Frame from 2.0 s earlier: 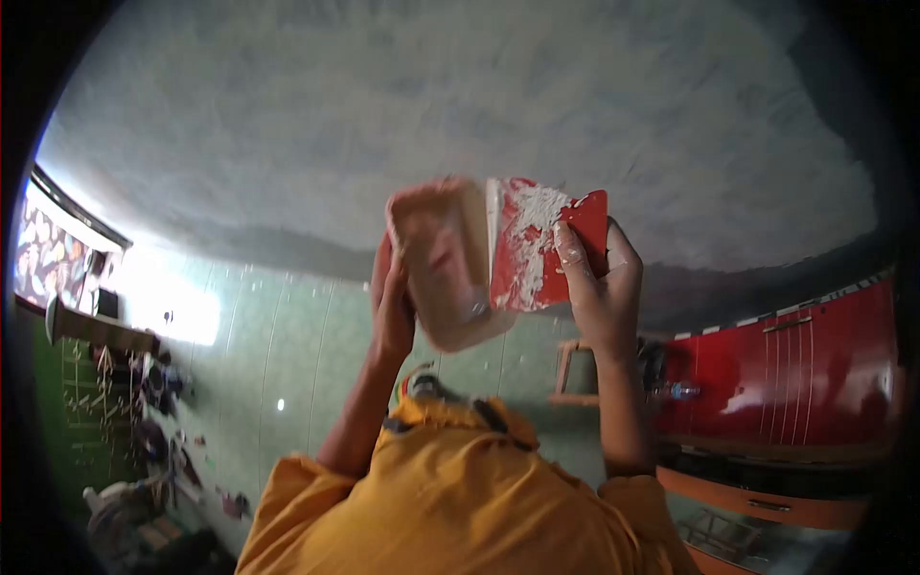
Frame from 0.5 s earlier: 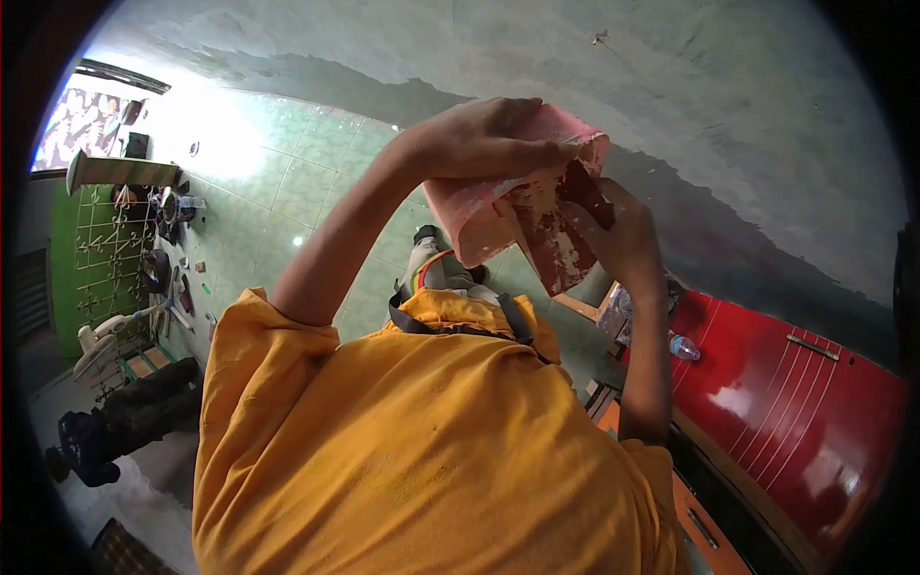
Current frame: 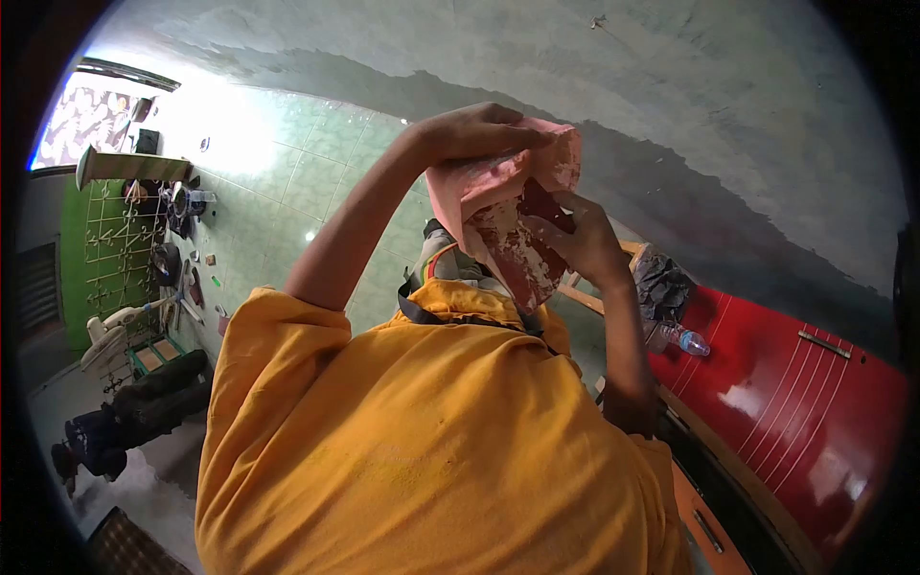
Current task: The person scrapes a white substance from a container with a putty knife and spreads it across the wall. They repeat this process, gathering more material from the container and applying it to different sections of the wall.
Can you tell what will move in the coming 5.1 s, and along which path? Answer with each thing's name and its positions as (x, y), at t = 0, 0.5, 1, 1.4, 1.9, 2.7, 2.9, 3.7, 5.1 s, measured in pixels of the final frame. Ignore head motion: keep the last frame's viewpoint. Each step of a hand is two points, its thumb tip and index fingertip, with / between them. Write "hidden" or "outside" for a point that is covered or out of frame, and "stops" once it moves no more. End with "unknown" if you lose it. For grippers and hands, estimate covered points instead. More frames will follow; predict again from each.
pink plastic container: (496, 180) (486, 172) (497, 159) (517, 136) (550, 164) (543, 158) (546, 159) (540, 156) (529, 157)
red putty knife: (520, 244) (529, 235) (549, 200) (592, 168) hidden hidden hidden hidden hidden
left hand: (546, 141)/(531, 142) (494, 120)/(500, 125) (461, 106)/(487, 105) (458, 89)/(495, 82) (488, 103)/(531, 100) (490, 109)/(525, 104) (490, 107)/(526, 98) (481, 99)/(525, 99) (477, 106)/(506, 96)
right hand: (528, 222)/(531, 200) (551, 210)/(543, 205) (572, 188)/(563, 178) (624, 171)/(613, 152) unknown

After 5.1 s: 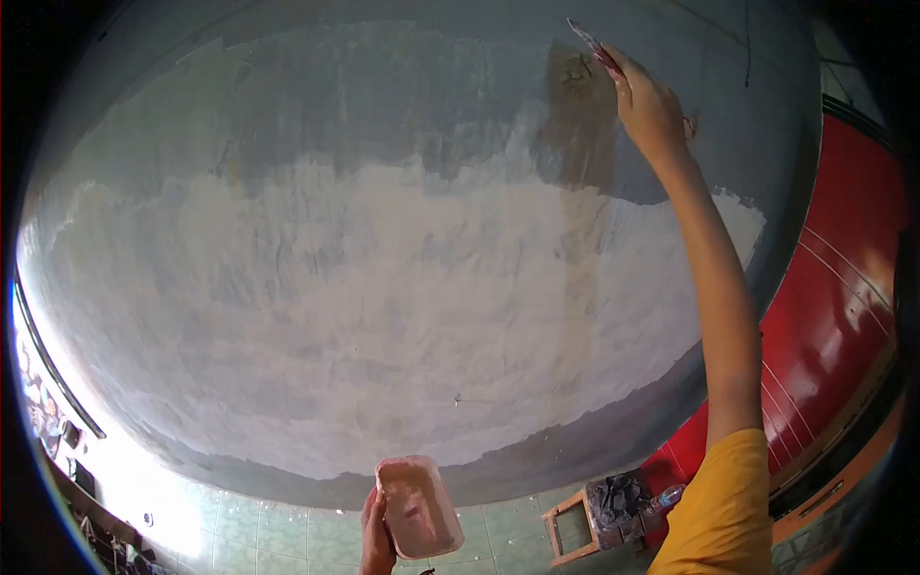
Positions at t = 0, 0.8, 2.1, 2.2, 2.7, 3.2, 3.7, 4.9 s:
red putty knife: (595, 49) (520, 169) (553, 10) (561, 26) (556, 2) (585, 33) (497, 96) outside
right hand: (616, 80)/(602, 55) (536, 181)/(517, 171) (587, 25)/(565, 8) (584, 48)/(562, 30) (592, 31)/(564, 13) (609, 56)/(588, 38) (537, 111)/(507, 93) (604, 24)/(590, 9)

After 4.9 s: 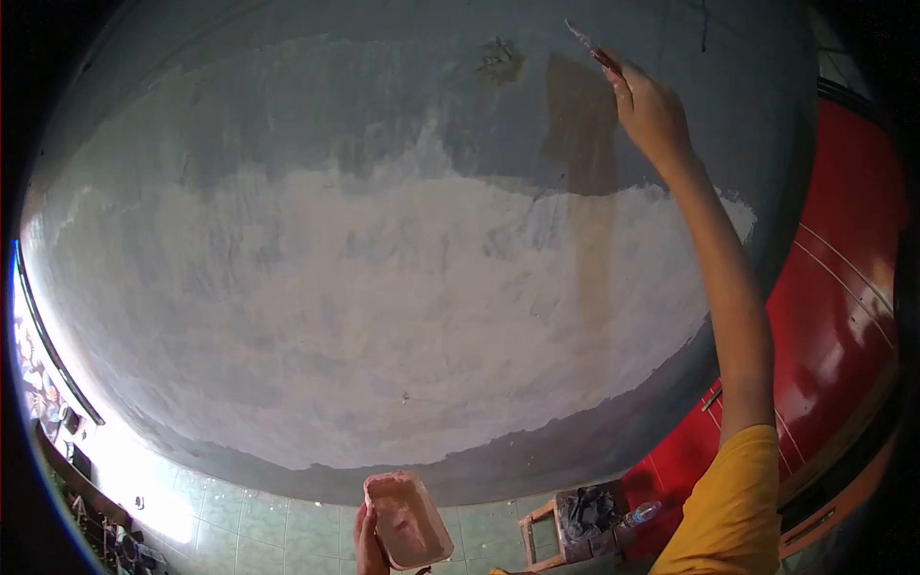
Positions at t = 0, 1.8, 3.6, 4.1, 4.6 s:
red putty knife: (594, 49) outside (530, 78) (520, 57) (480, 24)
right hand: (613, 81)/(600, 61) (519, 7)/outside (566, 109)/(537, 81) (546, 79)/(522, 60) (515, 51)/(478, 23)

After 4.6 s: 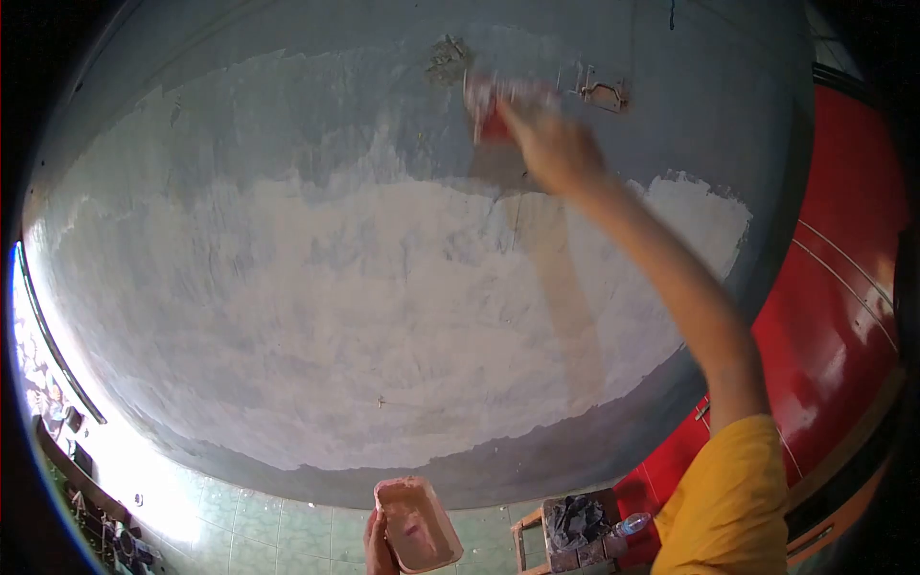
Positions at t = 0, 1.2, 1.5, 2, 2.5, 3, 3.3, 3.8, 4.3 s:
pink plastic container: (417, 525) (418, 532) (435, 523) (499, 512) (510, 515) (529, 505) (532, 491) (500, 515) (482, 526)
red putty knife: (502, 109) (523, 240) (641, 87) (640, 179) (638, 193) (626, 305) (576, 451) (532, 503) (557, 466)
left hand: (380, 513)/(396, 502) (378, 515)/(392, 506) (396, 509)/(410, 500) (466, 501)/(472, 488) (482, 505)/(485, 493) (497, 500)/(498, 485) (499, 491)/(489, 469) (457, 510)/(471, 492) (454, 509)/(444, 487)
right hand: (530, 139)/(500, 108) (547, 260)/(524, 231) (662, 126)/(650, 113) (670, 195)/(659, 170) (669, 206)/(655, 182) (633, 316)/(626, 303) (595, 439)/(581, 436) (549, 505)/(539, 491) (567, 466)/(568, 455)

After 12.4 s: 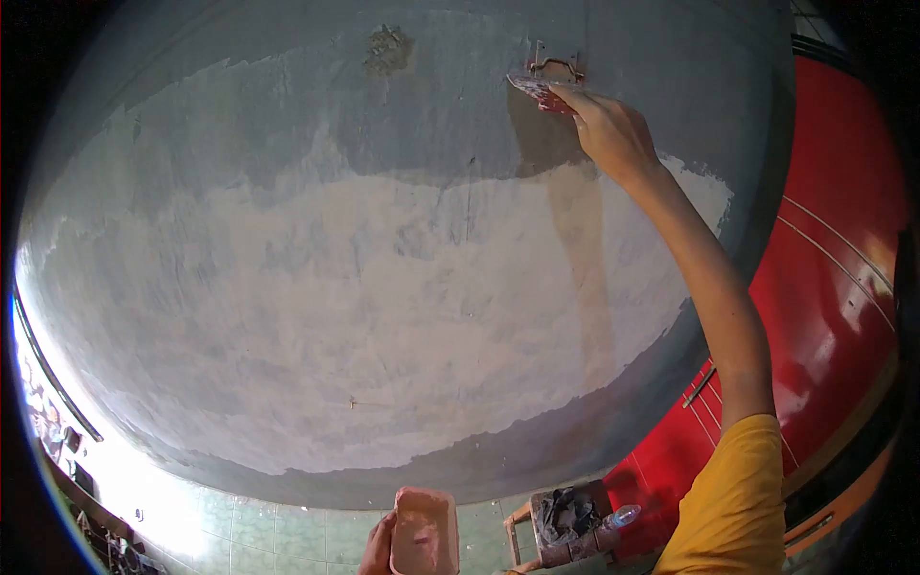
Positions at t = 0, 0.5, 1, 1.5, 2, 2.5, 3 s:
pink plastic container: hidden hidden hidden hidden (426, 546) (424, 538) (471, 501)
red putty knife: (543, 95) (527, 161) (524, 159) (510, 135) (526, 167) (482, 227) (518, 477)
right hand: (577, 109)/(556, 87) (561, 180)/(541, 163) (554, 196)/(533, 168) (539, 174)/(525, 143) (548, 196)/(536, 173) (507, 249)/(493, 223) (538, 464)/(529, 459)

